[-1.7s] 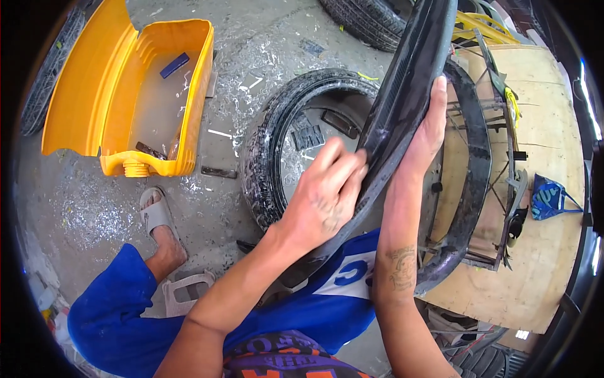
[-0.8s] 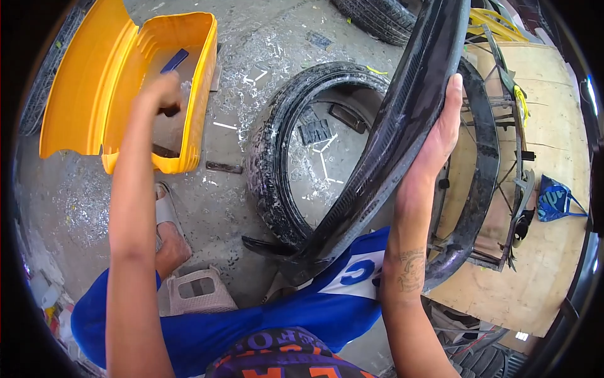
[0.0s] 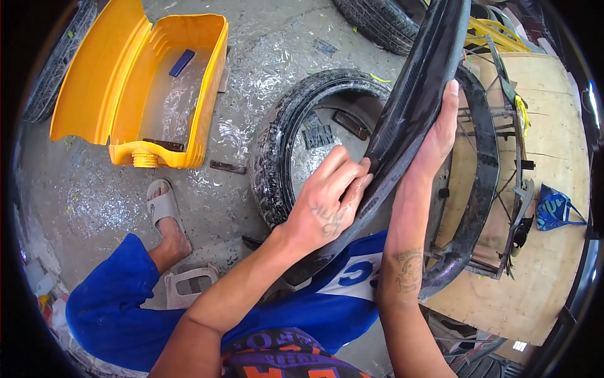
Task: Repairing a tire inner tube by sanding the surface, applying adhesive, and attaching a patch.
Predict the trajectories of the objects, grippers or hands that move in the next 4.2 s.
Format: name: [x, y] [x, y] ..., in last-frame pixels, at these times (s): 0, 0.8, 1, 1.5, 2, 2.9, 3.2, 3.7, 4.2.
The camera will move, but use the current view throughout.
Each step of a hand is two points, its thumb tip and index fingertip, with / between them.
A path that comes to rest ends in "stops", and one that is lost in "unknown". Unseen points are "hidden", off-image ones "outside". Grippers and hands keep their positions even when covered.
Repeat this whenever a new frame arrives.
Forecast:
long black carbon-fiber bumper lip: [419, 104] [417, 103] [415, 104] [413, 104] [412, 103] hidden hidden [399, 110] [387, 103]
small black sanding block: [369, 167] [320, 159] [346, 169] [305, 164] [323, 203] [249, 198] [202, 275] [243, 282] [269, 193]
beige plastic stool: [192, 287] [192, 287] [192, 287] [192, 287] [192, 287] [192, 287] [193, 291] [211, 283] [212, 279]
left hand: [372, 168]/[371, 162] [323, 148]/[324, 139] [344, 171]/[345, 155] [313, 169]/[307, 149] [326, 214]/[322, 198] [250, 205]/[242, 194] [205, 280]/[198, 278] [247, 283]/[243, 277] [278, 208]/[271, 184]

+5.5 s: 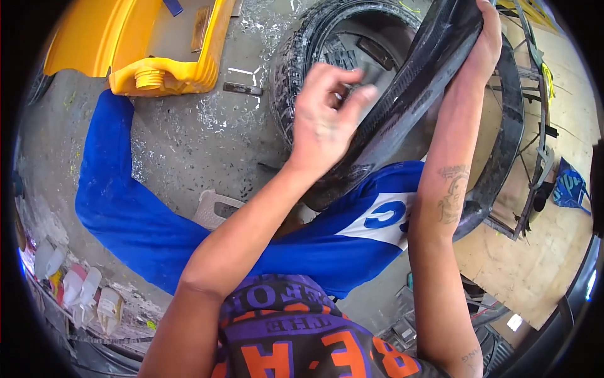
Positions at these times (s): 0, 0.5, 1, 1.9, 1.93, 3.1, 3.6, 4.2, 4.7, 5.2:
long black carbon-fiber bumper lip: [448, 40] [442, 36] [439, 50] [446, 44] [447, 42] [455, 34] [452, 33] [452, 25] [456, 24] [443, 21]
small black sanding block: [359, 83] [341, 142] [331, 135] [352, 129] [346, 138] [366, 124] [364, 131] [303, 66] [248, 20] [350, 107]
left hand: [366, 105]/[358, 88] [360, 150]/[351, 135] [314, 150]/[371, 123] [359, 136]/[356, 121] [356, 142]/[355, 127] [372, 128]/[366, 115] [373, 131]/[366, 118] [192, 12]/[180, 11] [260, 24]/[256, 16] [363, 117]/[358, 105]
right hand: [484, 0]/outside outside outside [488, 1]/outside [489, 2]/outside [487, 1]/outside [486, 11]/outside [484, 1]/outside [480, 3]/outside [448, 17]/[459, 14]

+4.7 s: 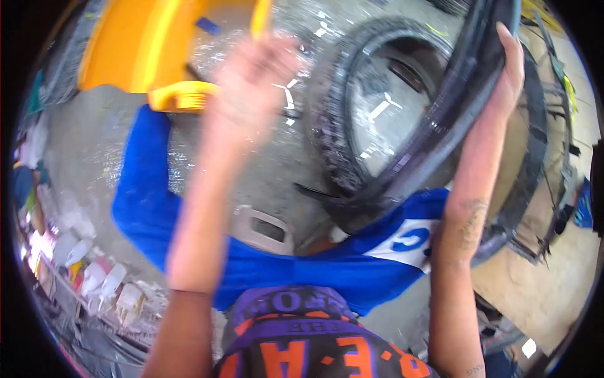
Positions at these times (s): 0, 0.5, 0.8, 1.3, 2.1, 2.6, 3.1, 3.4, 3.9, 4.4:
long black carbon-fiber bumper lip: [477, 61] [458, 47] [456, 40] [467, 61] [482, 56] [469, 38] [480, 55] outside stops
small black sanding block: [283, 57] [380, 138] [383, 125] [381, 143] [391, 135] [375, 117] [385, 132] [322, 92] [262, 128] [265, 126]
left hand: [296, 62]/[291, 51] [392, 147]/[388, 135] [396, 136]/[390, 124] [394, 143]/[388, 136] [395, 140]/[389, 132] [375, 127]/[372, 119] [383, 134]/[381, 125] [334, 93]/[330, 84] [269, 121]/[265, 114] [274, 122]/[271, 114]
right hand: [498, 29]/[486, 20] [470, 39]/[481, 34] [465, 33]/[476, 27] [473, 31]/[487, 27] [476, 35]/[489, 31] [457, 15]/[479, 16] [473, 23]/[491, 25] [510, 66]/[517, 68] [550, 250]/[551, 255] [544, 254]/[540, 256]

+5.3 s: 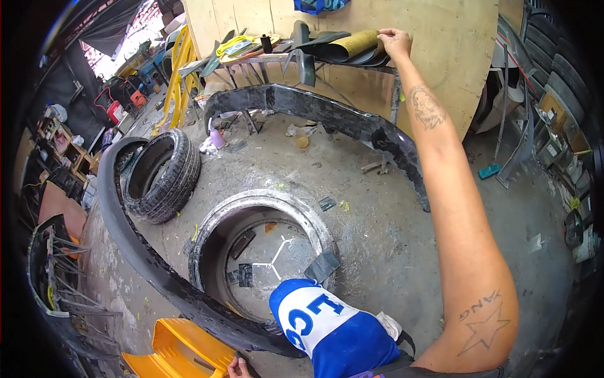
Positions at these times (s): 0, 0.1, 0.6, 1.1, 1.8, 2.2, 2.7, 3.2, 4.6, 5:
curled yellow-backed sandpaper sheet: [354, 43] [361, 41] [376, 39] [369, 43] [364, 44] [364, 44] [365, 42] [366, 41] [371, 44] [371, 44]
stack of dark sandpaper sheets: [370, 59] [370, 59] [370, 59] [370, 59] [380, 60] [378, 57] [374, 55] [376, 52] [392, 50] [400, 56]
right hand: [379, 35]/[381, 30] [393, 37]/[394, 28] [386, 23]/[388, 19] [382, 20]/[386, 17] [390, 56]/[398, 59] [386, 51]/[385, 56] [386, 49]/[384, 49] [387, 50]/[386, 49] [418, 39]/[416, 24] [426, 54]/[430, 39]

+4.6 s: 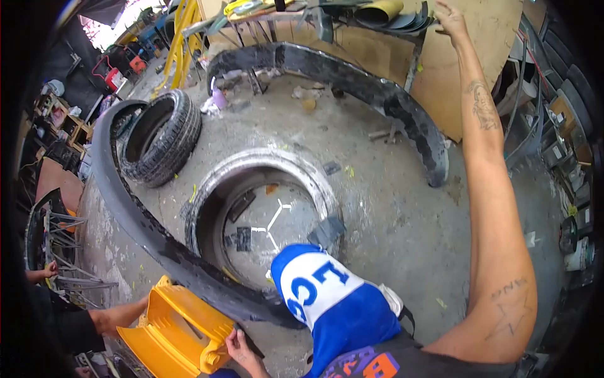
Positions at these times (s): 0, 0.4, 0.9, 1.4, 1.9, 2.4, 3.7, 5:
small black sanding block: [248, 340] [250, 337] [254, 334] [255, 332] [270, 328] [265, 318] [184, 324] hidden
flat black sandpaper sheet: hidden [435, 34] [443, 47] [459, 46] [333, 107] [69, 175] hidden hidden
stack of dark sandpaper sheets: [411, 21] [419, 28] [422, 27] [422, 27] [422, 27] [422, 27] [422, 27] [429, 30]
left hand: [240, 330]/[237, 329] [244, 332]/[241, 329] [249, 332]/[247, 329] [251, 332]/[248, 329] [264, 326]/[260, 323] [266, 318]/[262, 317] [169, 318]/[173, 321] [191, 329]/[189, 334]
right hand: [437, 15]/[436, 1] [445, 30]/[450, 17] [430, 31]/[435, 36] [418, 49]/[425, 48] [359, 105]/[361, 70] [69, 110]/[66, 95] [214, 362]/[205, 348] [435, 27]/[436, 34]

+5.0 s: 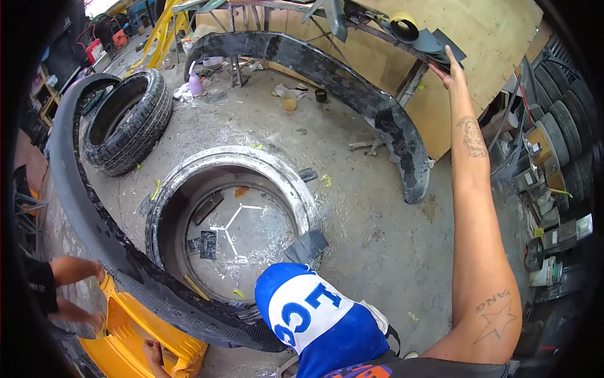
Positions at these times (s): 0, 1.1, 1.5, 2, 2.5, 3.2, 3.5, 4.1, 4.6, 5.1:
long black carbon-fiber bumper lip: [85, 222] [85, 222] [85, 222] [85, 222] [85, 222] [191, 179] [189, 172] [199, 173] [197, 171] [192, 167]
small black sanding block: hidden hidden hidden hidden hidden [213, 326] [225, 322] [220, 326] [212, 313] [188, 296]
stack of dark sandpaper sheets: [436, 47] [444, 44] [431, 33] [411, 26] hidden hidden hidden hidden hidden hidden
left hand: [154, 337]/[153, 342] [162, 340]/[159, 343] [165, 343]/[163, 347] [165, 346]/[160, 342] [146, 332]/[147, 336] [218, 327]/[211, 323] [230, 318]/[217, 317] [216, 317]/[207, 317] [211, 308]/[201, 305] [197, 300]/[187, 296]
right hand: [443, 46]/[441, 52] [437, 55]/[440, 57] [424, 42]/[427, 45] [405, 42]/[409, 41] [284, 171]/[281, 137] [128, 256]/[131, 237] [128, 253]/[132, 240] stops

